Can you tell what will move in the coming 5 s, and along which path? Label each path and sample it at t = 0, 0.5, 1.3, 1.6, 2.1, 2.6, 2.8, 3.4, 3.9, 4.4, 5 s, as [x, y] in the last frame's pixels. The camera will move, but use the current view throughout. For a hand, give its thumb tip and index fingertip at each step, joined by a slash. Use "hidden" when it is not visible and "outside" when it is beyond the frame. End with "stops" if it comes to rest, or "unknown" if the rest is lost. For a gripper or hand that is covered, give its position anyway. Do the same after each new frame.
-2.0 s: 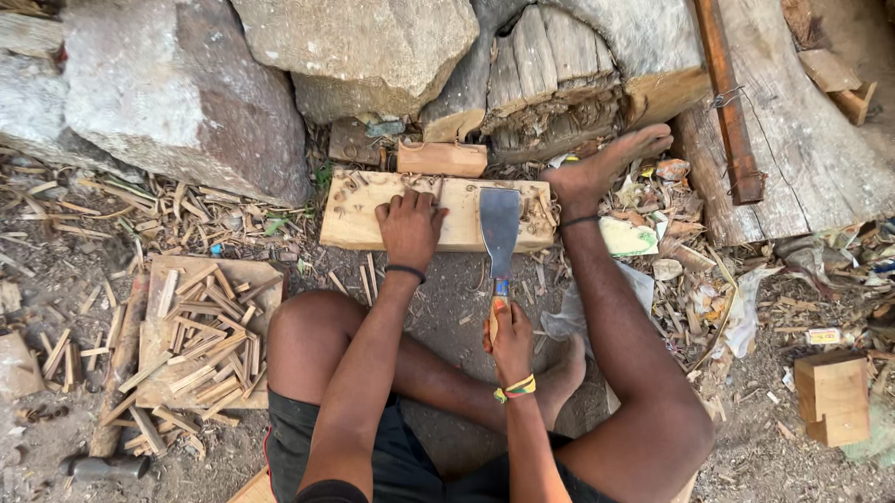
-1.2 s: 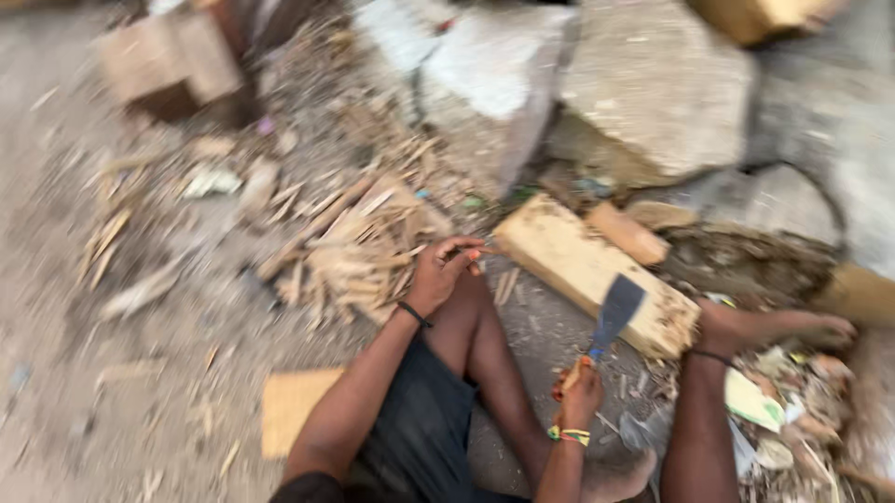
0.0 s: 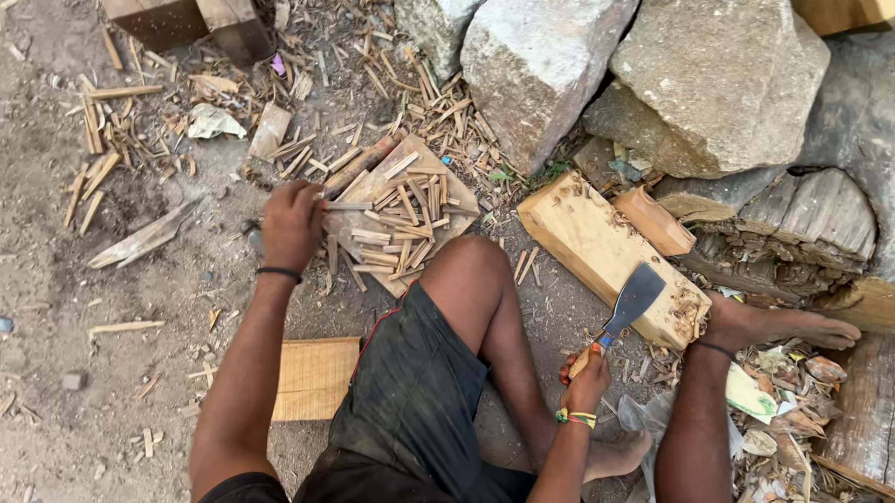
wide chisel with wooden handle: [614, 326] [618, 326] [627, 337] [625, 337] [635, 336] [629, 346] [632, 348] [633, 346] [636, 350] [604, 347] [610, 340]
thin wooden strip: hidden hidden [438, 202] [572, 232] [632, 248] [648, 252] [644, 251] [646, 252] [643, 253] [654, 254] [654, 254]
left hand: [322, 202]/[317, 189] [392, 205]/[376, 197] [436, 211]/[442, 200] [566, 241]/[579, 238] [627, 242]/[630, 247] [639, 271]/[663, 237] [631, 271]/[654, 242] [625, 265]/[630, 250] [626, 267]/[637, 238] [678, 337]/[703, 297] [652, 372]/[634, 351]
right hand: [705, 276]/[845, 331] [715, 276]/[859, 335] [606, 356]/[593, 363] [606, 361]/[594, 367] [615, 357]/[600, 368] [602, 369]/[594, 374] [605, 371]/[597, 375] [602, 369]/[596, 373] [611, 371]/[602, 372] [600, 376]/[578, 369] [602, 372]/[578, 367]

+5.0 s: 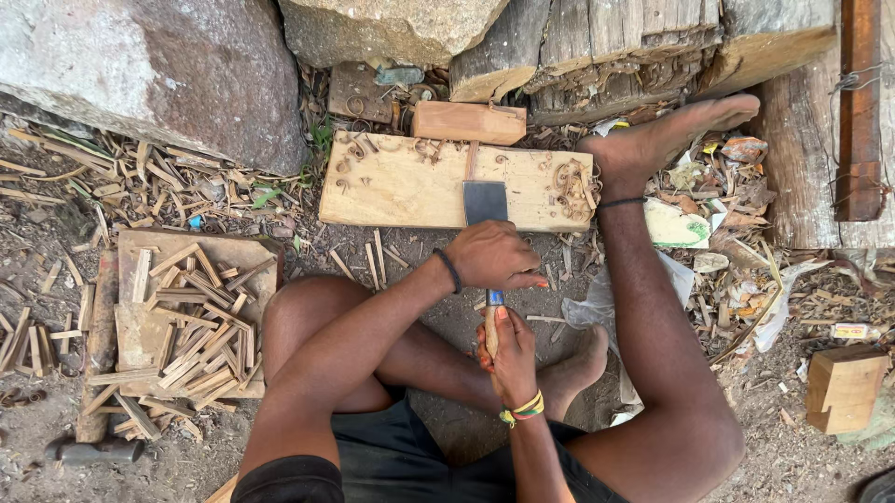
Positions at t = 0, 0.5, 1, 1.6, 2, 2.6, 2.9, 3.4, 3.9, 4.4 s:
wide chisel with wooden handle: [492, 272] [487, 262] [495, 233] [520, 231] [551, 264] [541, 273] [530, 271] [504, 272] [494, 264] [490, 254]
left hand: [543, 287]/[519, 269] [540, 262]/[513, 260] [550, 231]/[527, 225] [518, 241]/[512, 213] [475, 199]/[467, 157] [471, 184]/[451, 161] [471, 189]/[455, 149] [553, 288]/[551, 254] [544, 268]/[519, 248] [542, 235]/[523, 229]
right hand: [503, 309]/[482, 315] [491, 299]/[477, 317] [496, 267]/[484, 286] [526, 269]/[506, 286] [554, 301]/[533, 309] [545, 309]/[523, 316] [529, 305]/[516, 318] [512, 308]/[497, 318] [500, 302]/[485, 313] [490, 287]/[478, 304]

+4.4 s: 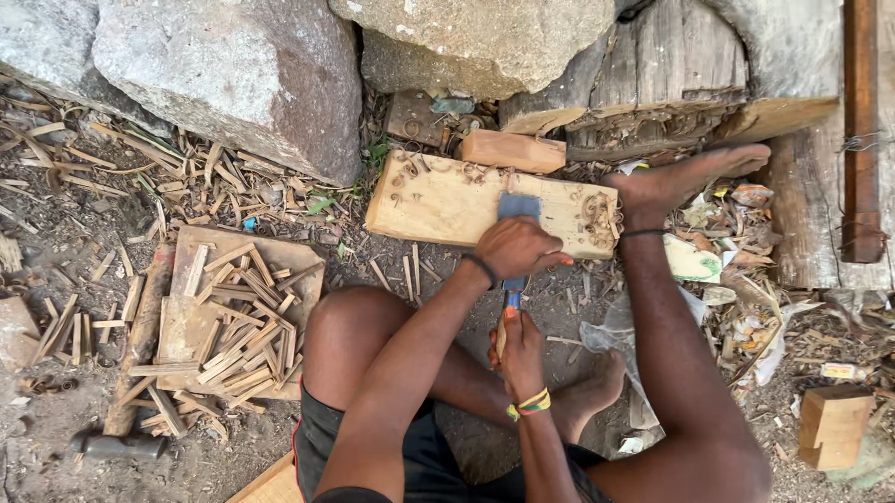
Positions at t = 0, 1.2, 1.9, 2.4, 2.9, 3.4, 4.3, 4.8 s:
wide chisel with wooden handle: [515, 277] [522, 291] [524, 282] [519, 279] [515, 266] [513, 243] [528, 279] [528, 281]
left hand: [566, 261]/[546, 255] [576, 291]/[556, 275] [574, 272]/[547, 264] [571, 268]/[543, 261] [569, 253]/[544, 243] [571, 235]/[548, 221] [496, 214]/[488, 189] [542, 244]/[531, 195]
right hand: [513, 308]/[500, 324] [528, 324]/[515, 341] [529, 316]/[514, 330] [516, 312]/[505, 330] [512, 294]/[501, 312] [511, 277]/[498, 290] [523, 312]/[517, 327] [534, 316]/[517, 322]

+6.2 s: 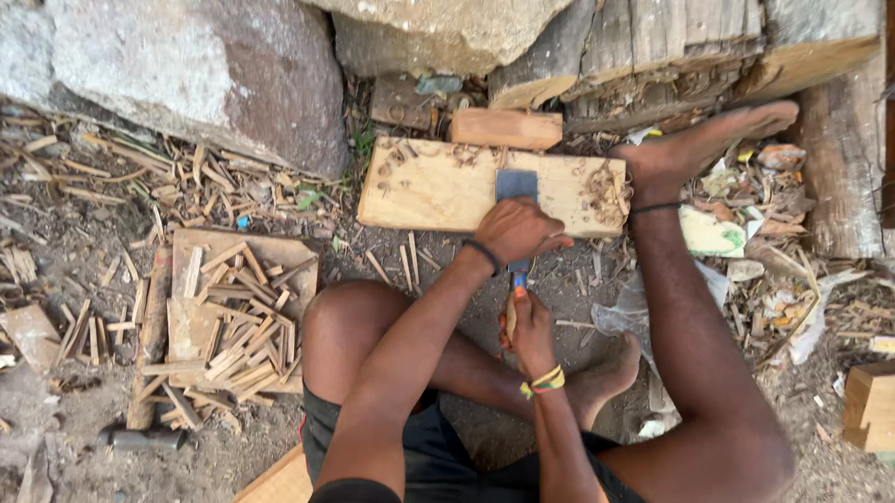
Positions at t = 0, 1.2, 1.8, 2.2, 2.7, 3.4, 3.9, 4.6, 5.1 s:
wide chisel with wooden handle: [519, 258] [534, 277] [528, 273] [519, 272] [517, 230] [572, 253] [547, 273] [538, 280] [527, 278]
left hand: [567, 246]/[545, 238] [582, 268]/[553, 260] [576, 259]/[549, 254] [567, 255]/[542, 250] [565, 210]/[544, 207] [503, 195]/[490, 161] [504, 201]/[492, 172] [553, 242]/[543, 190] [576, 287]/[549, 273]
right hand: [523, 290]/[507, 308] [548, 309]/[530, 325] [543, 307]/[525, 324] [528, 309]/[515, 327] [524, 263]/[511, 283] [573, 287]/[553, 298] [545, 307]/[536, 322] [546, 317]/[532, 330] [541, 311]/[524, 324]

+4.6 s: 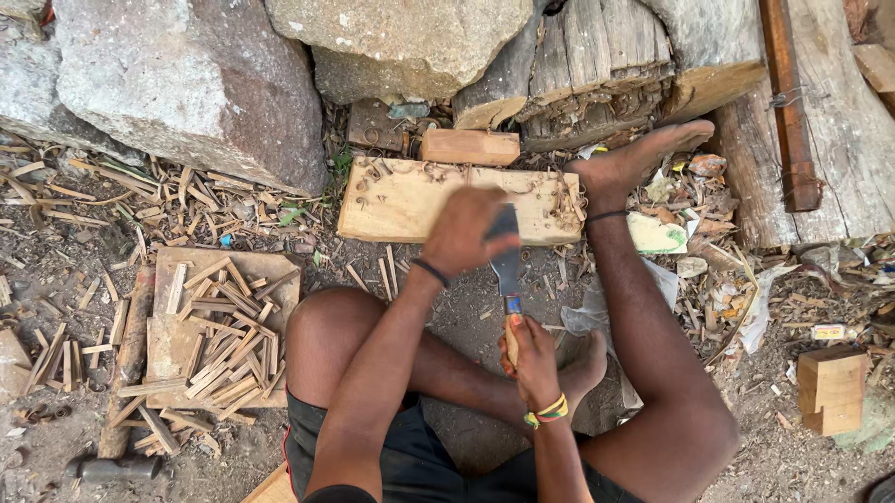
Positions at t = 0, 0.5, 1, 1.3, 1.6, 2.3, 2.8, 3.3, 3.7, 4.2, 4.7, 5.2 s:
wide chisel with wooden handle: [509, 284] [498, 280] [497, 278] [494, 276] [491, 252] [516, 274] [508, 277] [506, 277] [502, 278] [492, 274] [491, 258] [494, 246]
left hand: [520, 243]/[507, 197] [543, 283]/[519, 274] [539, 257]/[522, 257] [535, 248]/[517, 249] [535, 231]/[515, 233] [561, 275]/[537, 262] [553, 272]/[525, 265] [549, 270]/[523, 263] [544, 256]/[523, 256] [539, 255]/[517, 250] [538, 235]/[513, 234] [522, 231]/[512, 221]
right hand: [519, 317]/[507, 331] [514, 311]/[499, 326] [506, 309]/[496, 327] [494, 305]/[486, 323] [489, 287]/[480, 303] [535, 310]/[517, 322] [525, 312]/[511, 325] [523, 311]/[509, 326] [514, 311]/[504, 327] [494, 307]/[484, 324] [492, 289]/[482, 306] [501, 276]/[488, 290]

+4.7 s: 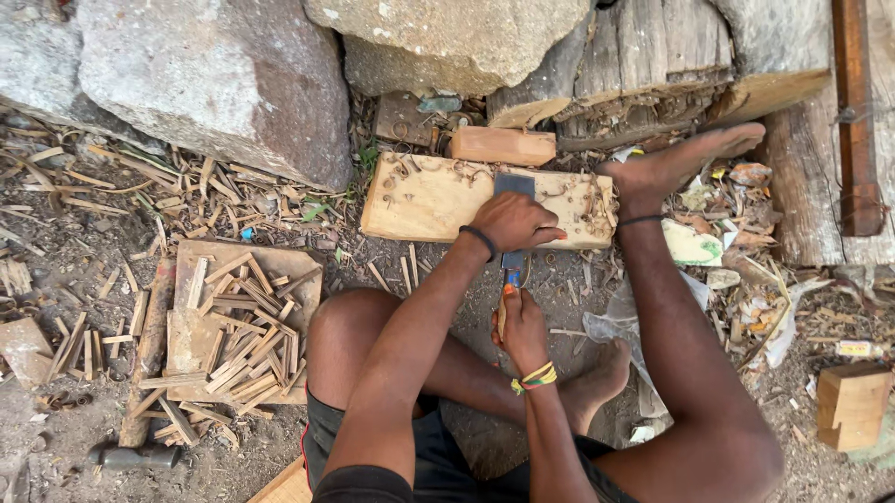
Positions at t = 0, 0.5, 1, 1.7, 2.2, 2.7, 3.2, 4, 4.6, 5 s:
wide chisel with wooden handle: [512, 257] [516, 245] [540, 283] [531, 283] [530, 283] [521, 284] [509, 281] [509, 245] [558, 260] [531, 274]
thin wooden strip: [494, 177] [490, 181] [486, 184] [493, 181] [491, 180] [489, 183] [489, 183] [489, 183] [489, 183] [492, 197]
left hand: [562, 236]/[535, 233] [547, 232]/[536, 220] [490, 212]/[485, 185] [493, 210]/[489, 184] [493, 207]/[478, 179] [565, 283]/[569, 248] [553, 259]/[532, 256] [556, 214]/[534, 214] [509, 206]/[486, 176] [486, 201]/[482, 193]
right hand: [512, 289]/[501, 305] [522, 277]/[508, 290] [542, 315]/[530, 327] [536, 320]/[525, 333] [536, 319]/[524, 332] [530, 318]/[512, 330] [515, 316]/[502, 334] [511, 272]/[501, 289] [555, 290]/[536, 299] [531, 303]/[516, 315]

